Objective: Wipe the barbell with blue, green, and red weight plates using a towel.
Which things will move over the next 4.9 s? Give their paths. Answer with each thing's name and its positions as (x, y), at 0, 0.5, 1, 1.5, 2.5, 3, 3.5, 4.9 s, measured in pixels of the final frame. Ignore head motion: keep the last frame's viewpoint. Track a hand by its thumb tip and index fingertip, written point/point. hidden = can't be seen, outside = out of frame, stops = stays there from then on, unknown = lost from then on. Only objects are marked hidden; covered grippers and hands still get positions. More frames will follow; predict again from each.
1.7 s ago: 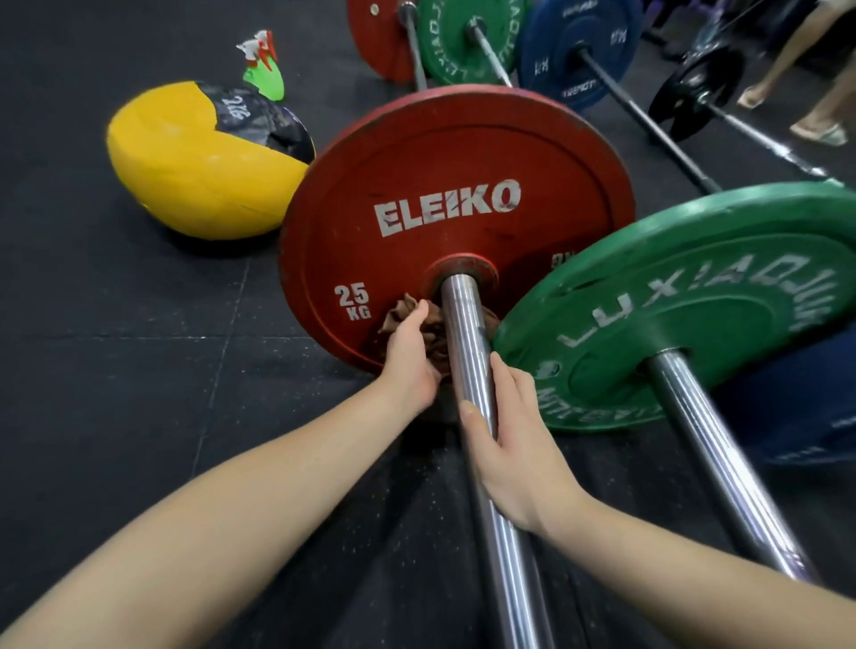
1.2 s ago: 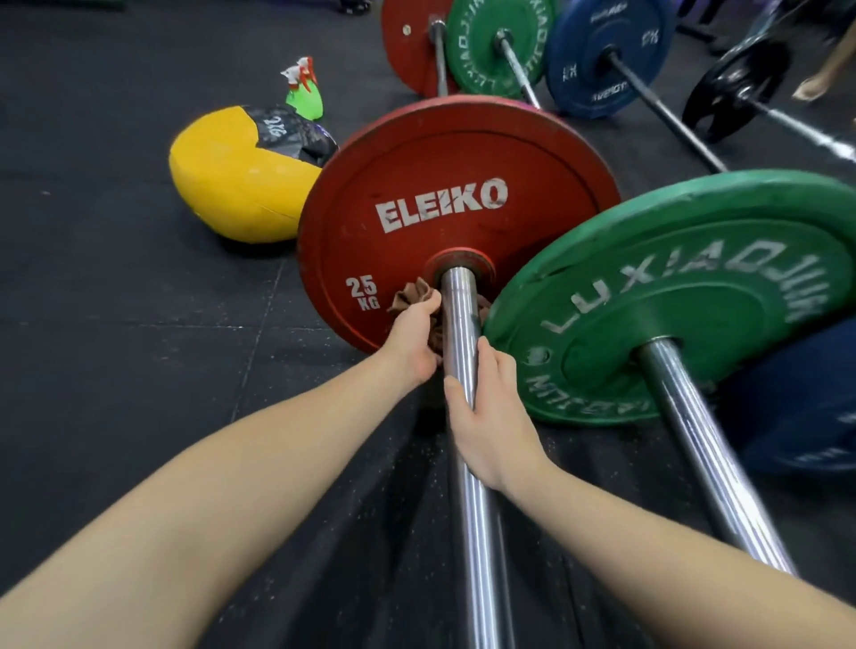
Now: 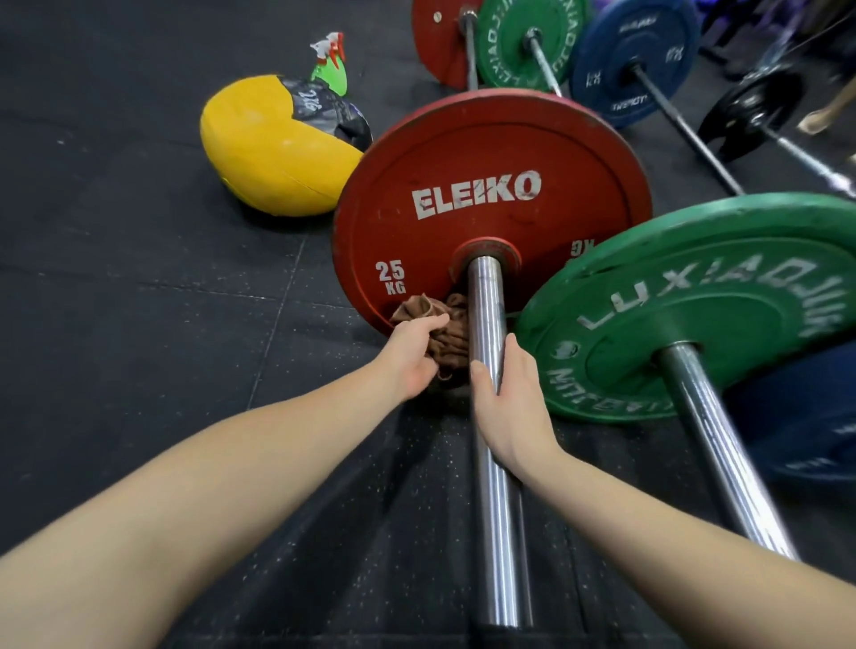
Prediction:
brown towel: (439, 332) (425, 366) (433, 392) (429, 387) (434, 376) (438, 365) (435, 431) (413, 286)
left hand: (449, 321)/(457, 321) (436, 350)/(448, 349) (441, 370)/(459, 376) (439, 363)/(454, 365) (440, 336)/(464, 351) (445, 333)/(470, 346) (440, 383)/(467, 406) (376, 262)/(399, 259)
right hand: (480, 361)/(514, 331) (462, 362)/(497, 329) (466, 359)/(502, 328) (464, 360)/(498, 329) (468, 356)/(500, 324) stops

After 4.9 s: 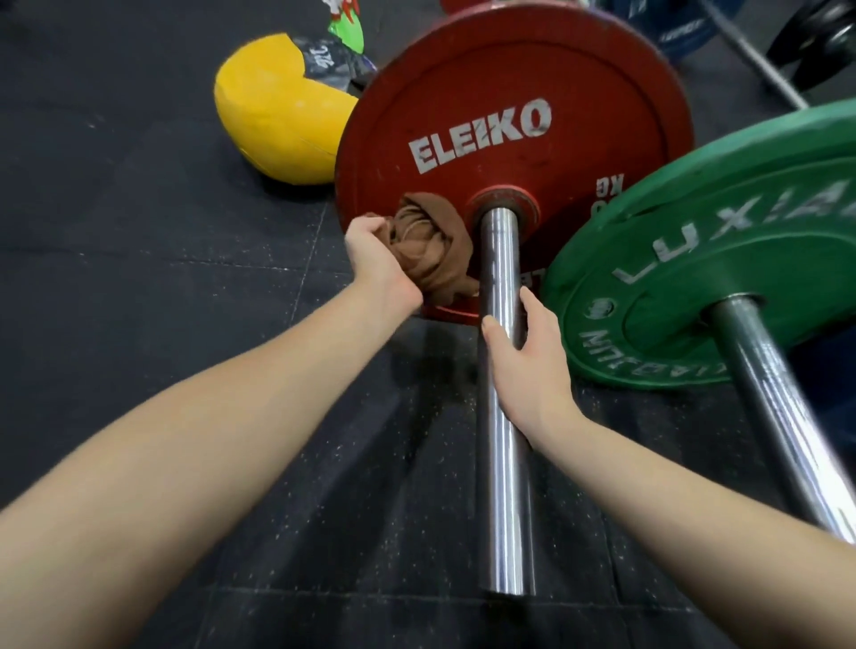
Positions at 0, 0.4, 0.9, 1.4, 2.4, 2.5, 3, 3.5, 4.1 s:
brown towel: (429, 246) (462, 261) (474, 258) (458, 241) (446, 305) (454, 284) (444, 324) (447, 345) (440, 392)
left hand: (389, 221)/(414, 217) (463, 229)/(462, 245) (481, 220)/(488, 241) (480, 222)/(466, 229) (473, 281)/(459, 286) (473, 260)/(461, 267) (463, 299)/(454, 305) (466, 321)/(456, 327) (457, 365)/(448, 367)
right hand: (494, 317)/(529, 286) (493, 316)/(526, 282) (493, 317)/(528, 286) (486, 316)/(522, 282) (482, 319)/(516, 283) (480, 316)/(514, 282) (479, 317)/(512, 282) (503, 293)/(497, 285) (500, 302)/(514, 281)

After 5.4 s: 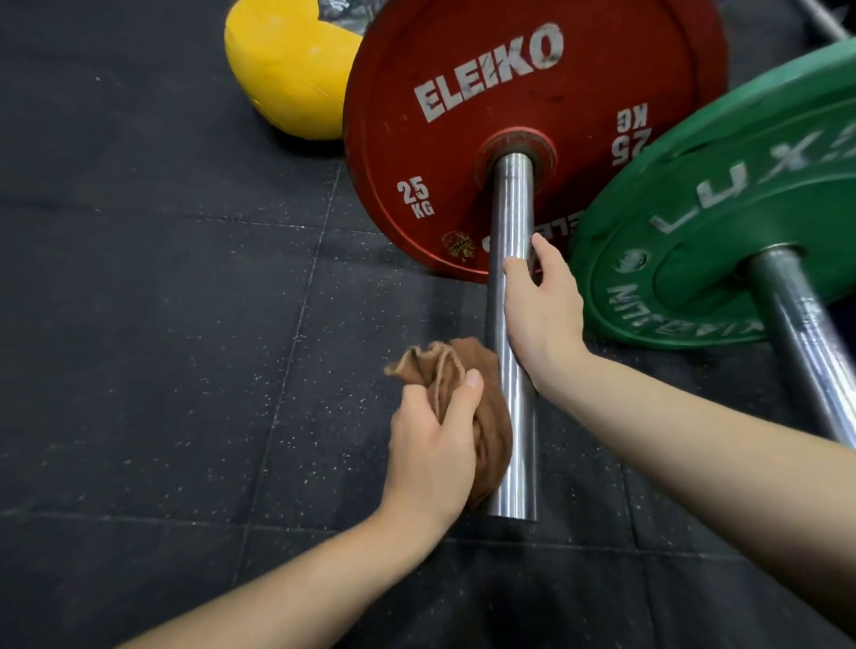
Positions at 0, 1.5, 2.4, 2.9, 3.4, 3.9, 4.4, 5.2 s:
brown towel: (464, 408) (531, 249) (517, 196) (504, 196) (505, 250) (511, 248) (516, 248) (516, 373)
left hand: (472, 370)/(468, 385) (508, 221)/(516, 248) (493, 222)/(500, 252) (487, 223)/(495, 255) (484, 228)/(495, 252) (487, 229)/(493, 253) stops
right hand: (519, 252)/(541, 227) (543, 216)/(535, 234) (523, 194)/(520, 191) (519, 190)/(516, 187) (518, 243)/(515, 241) (520, 245)/(518, 242) (515, 238)/(508, 244) (516, 355)/(511, 359)

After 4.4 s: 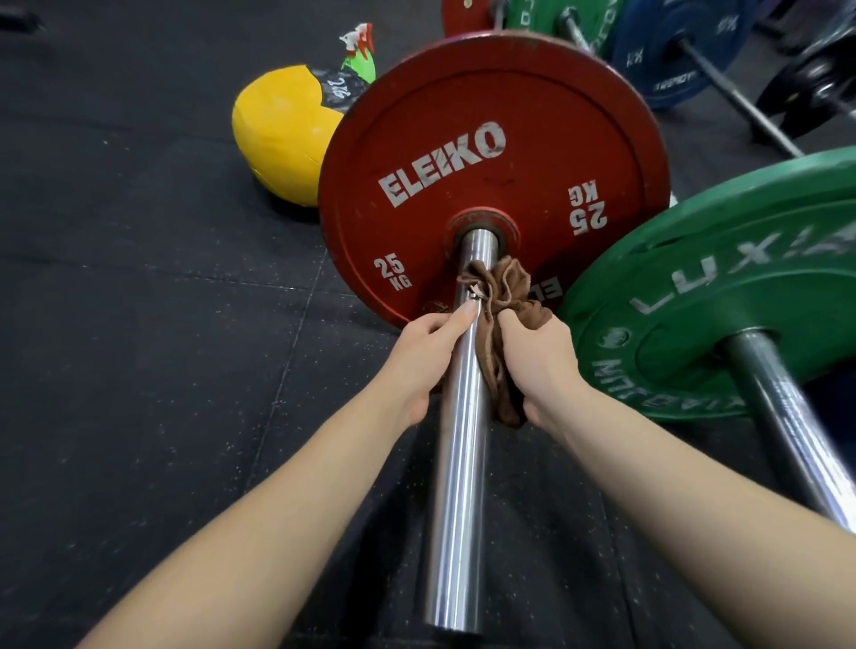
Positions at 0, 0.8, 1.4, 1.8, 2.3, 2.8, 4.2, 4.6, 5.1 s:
brown towel: (503, 324) (504, 459) (513, 531) (559, 478) hidden hidden outside outside outside
left hand: (476, 303)/(478, 327) (478, 303)/(477, 327) (484, 299)/(469, 308) (501, 307)/(476, 311) unknown
right hand: (502, 315)/(495, 320) (504, 440)/(498, 443) (503, 479)/(485, 496) (539, 439)/(519, 450) unknown

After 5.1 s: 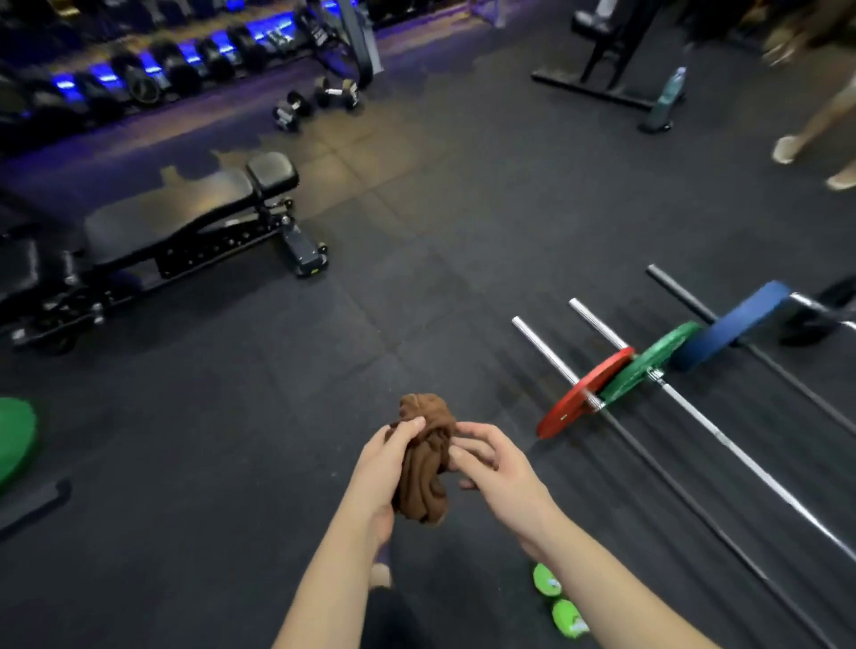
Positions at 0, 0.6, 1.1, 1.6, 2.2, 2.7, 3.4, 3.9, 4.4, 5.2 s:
brown towel: (423, 458) (526, 212) (583, 140) (607, 169) (584, 283) (571, 339) (567, 335) (566, 334) (567, 342) (576, 378)
left hand: (425, 423)/(432, 428) (537, 187)/(542, 204) (602, 129)/(596, 144) (631, 168)/(613, 177) (593, 282)/(593, 285) (580, 340)/(582, 341) (576, 331)/(580, 337) (579, 333)/(581, 334) (576, 341)/(578, 339) (564, 377)/(584, 386)
right hand: (453, 451)/(452, 432) (517, 221)/(548, 211) (576, 136)/(597, 140) (605, 173)/(620, 170) (580, 293)/(587, 299) (545, 343)/(540, 352) (545, 342)/(540, 356) (543, 337)/(539, 352) (543, 340)/(539, 356) (547, 349)/(543, 353)

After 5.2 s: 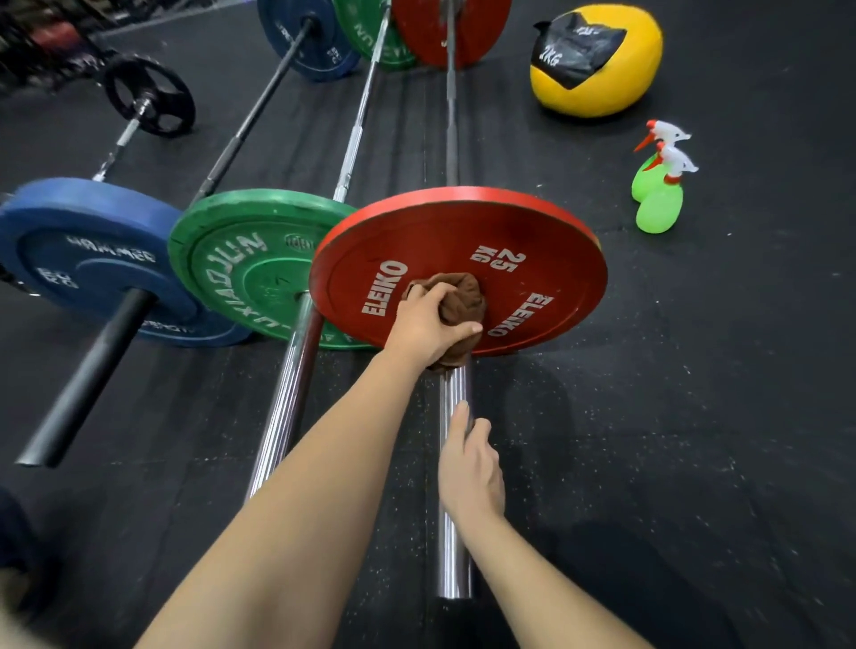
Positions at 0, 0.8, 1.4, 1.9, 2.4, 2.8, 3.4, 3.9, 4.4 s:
brown towel: (453, 314) (455, 318) (452, 332) (449, 382) (448, 387) (452, 379) (451, 434) (451, 425) (455, 425)
left hand: (480, 325)/(454, 294) (456, 329)/(459, 300) (447, 348)/(451, 321) (440, 396)/(450, 371) (442, 395)/(452, 382) (449, 383)/(456, 374) (441, 442)/(452, 438) (454, 432)/(459, 428) (454, 424)/(458, 426)
right hand: (463, 406)/(458, 430) (476, 401)/(470, 407) (496, 411)/(459, 432) (493, 411)/(452, 438) (503, 405)/(461, 432) (501, 403)/(445, 438) (510, 409)/(454, 434) (499, 410)/(468, 431) (503, 409)/(468, 436)

